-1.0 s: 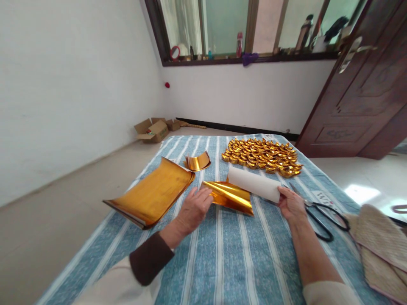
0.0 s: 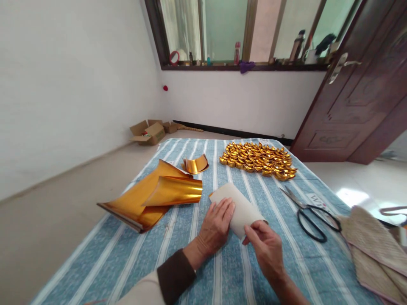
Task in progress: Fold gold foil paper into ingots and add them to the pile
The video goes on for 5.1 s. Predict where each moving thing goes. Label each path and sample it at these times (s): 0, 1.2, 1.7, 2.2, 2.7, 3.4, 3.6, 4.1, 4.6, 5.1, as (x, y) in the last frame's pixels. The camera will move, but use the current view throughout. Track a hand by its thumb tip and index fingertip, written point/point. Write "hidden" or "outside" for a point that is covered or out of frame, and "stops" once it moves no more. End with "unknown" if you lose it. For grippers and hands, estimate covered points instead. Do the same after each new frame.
gold foil sheet with white back: (238, 210) (228, 208) (230, 208) (230, 210) (229, 209) stops
left hand: (228, 219)/(235, 204) (214, 209)/(209, 190) (246, 239)/(239, 213) (243, 247)/(236, 215) (241, 241)/(235, 212) (241, 242)/(235, 213) (243, 242)/(235, 214) (246, 239)/(236, 212) (242, 237)/(231, 210) (231, 224)/(230, 211)
right hand: (246, 225)/(248, 236) (237, 205)/(240, 204) (239, 206)/(240, 198) (240, 204)/(245, 193) (244, 199)/(244, 196) (244, 196)/(243, 198) (243, 197)/(243, 200) (235, 204)/(234, 205) (233, 207)/(233, 205) (232, 207)/(233, 206)

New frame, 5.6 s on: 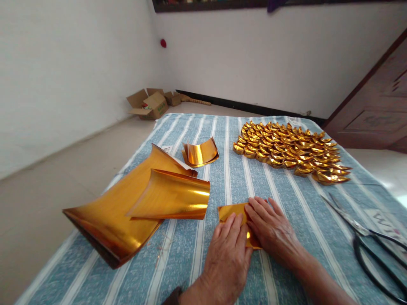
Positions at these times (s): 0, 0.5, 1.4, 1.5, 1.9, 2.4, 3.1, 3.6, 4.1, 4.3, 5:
left hand: (248, 245)/(249, 224) (247, 246)/(249, 225) (257, 261)/(249, 226) (260, 269)/(249, 227) (261, 269)/(248, 224) (261, 267)/(247, 223) (256, 259)/(248, 222) (248, 242)/(249, 218) (229, 250)/(240, 218) (220, 252)/(238, 223) (255, 226)/(255, 206)
right hand: (252, 219)/(245, 208) (252, 215)/(244, 203) (249, 224)/(248, 206) (248, 229)/(248, 206) (246, 244)/(248, 206) (271, 236)/(267, 206) (255, 225)/(248, 208) (254, 226)/(248, 209) (254, 226)/(248, 210) (254, 226)/(247, 211) (254, 224)/(245, 208)

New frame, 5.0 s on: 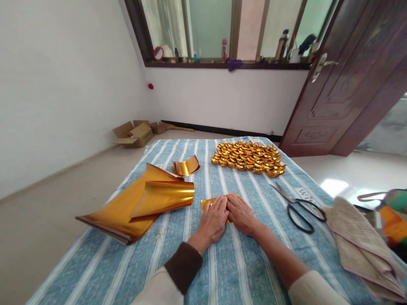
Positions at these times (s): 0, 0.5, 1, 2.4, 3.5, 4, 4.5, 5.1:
gold foil sheet with white back: (221, 207) (227, 208) (227, 205) (226, 206) (227, 206) (228, 201) stops
black-handled scissors: (296, 206) (296, 206) (294, 201) (261, 204) (264, 211) (263, 207) stops
left hand: (228, 212)/(228, 199) (227, 216)/(226, 202) (227, 216)/(227, 199) (230, 219)/(228, 200) (234, 218)/(232, 205) (235, 214)/(234, 200) (236, 211)/(234, 199) (235, 210)/(234, 199)
right hand: (228, 212)/(221, 201) (256, 208)/(253, 198) (290, 205)/(296, 208) (269, 211)/(269, 213) (269, 217)/(272, 222) (268, 212)/(272, 219) stops

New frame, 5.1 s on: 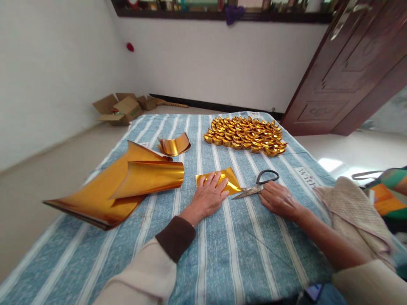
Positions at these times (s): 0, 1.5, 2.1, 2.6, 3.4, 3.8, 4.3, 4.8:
black-handled scissors: (257, 187) (255, 187) (256, 186) (259, 190) (256, 191) (249, 189) (252, 193) (251, 193)
left hand: (227, 191)/(227, 180) (230, 191)/(235, 185) (231, 192)/(237, 184) (232, 191)/(237, 184) (232, 191)/(237, 183) (233, 191)/(237, 183) (229, 190)/(236, 182) (226, 188)/(233, 183)
right hand: (260, 194)/(265, 201) (259, 193)/(264, 200) (258, 192)/(263, 198) (262, 195)/(266, 202) (259, 197)/(263, 204) (252, 195)/(257, 202) (254, 198)/(259, 205) (253, 198)/(259, 205)

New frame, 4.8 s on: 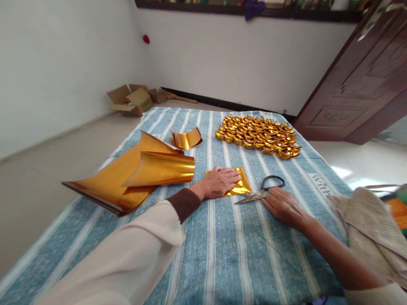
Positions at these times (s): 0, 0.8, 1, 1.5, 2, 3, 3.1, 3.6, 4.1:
black-handled scissors: (261, 193) (256, 195) (252, 194) (249, 196) (249, 198) (245, 199) (244, 199) (241, 199) (239, 200)
right hand: (264, 199)/(269, 206) (261, 201)/(266, 209) (255, 198)/(259, 205) (254, 201)/(258, 208) (253, 203)/(257, 212) (249, 203)/(253, 210) (249, 202)/(253, 210) (245, 203)/(249, 211) (243, 203)/(248, 212)

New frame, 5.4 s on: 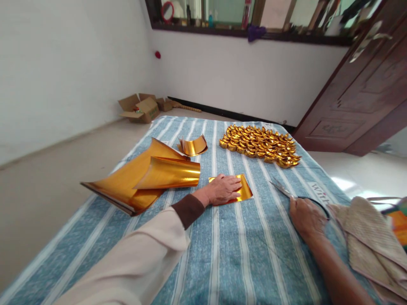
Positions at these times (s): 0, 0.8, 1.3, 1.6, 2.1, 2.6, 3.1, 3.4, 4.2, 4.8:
gold foil sheet with white back: hidden (233, 190) (231, 192) (230, 190) (225, 188) (225, 178) (192, 144) (191, 148) stops
curled gold foil sheet: (170, 173) (170, 173) (170, 173) (170, 173) (170, 173) (170, 173) (170, 173) (170, 173) (195, 187) (228, 212)
right hand: (294, 198)/(295, 209) (266, 181)/(265, 181) (252, 190)/(243, 191) (255, 189)/(239, 184) (240, 196)/(228, 191) (238, 176)/(231, 170) (225, 173)/(225, 172) (226, 179)/(224, 178) (222, 193)/(217, 178) (257, 258)/(241, 232)

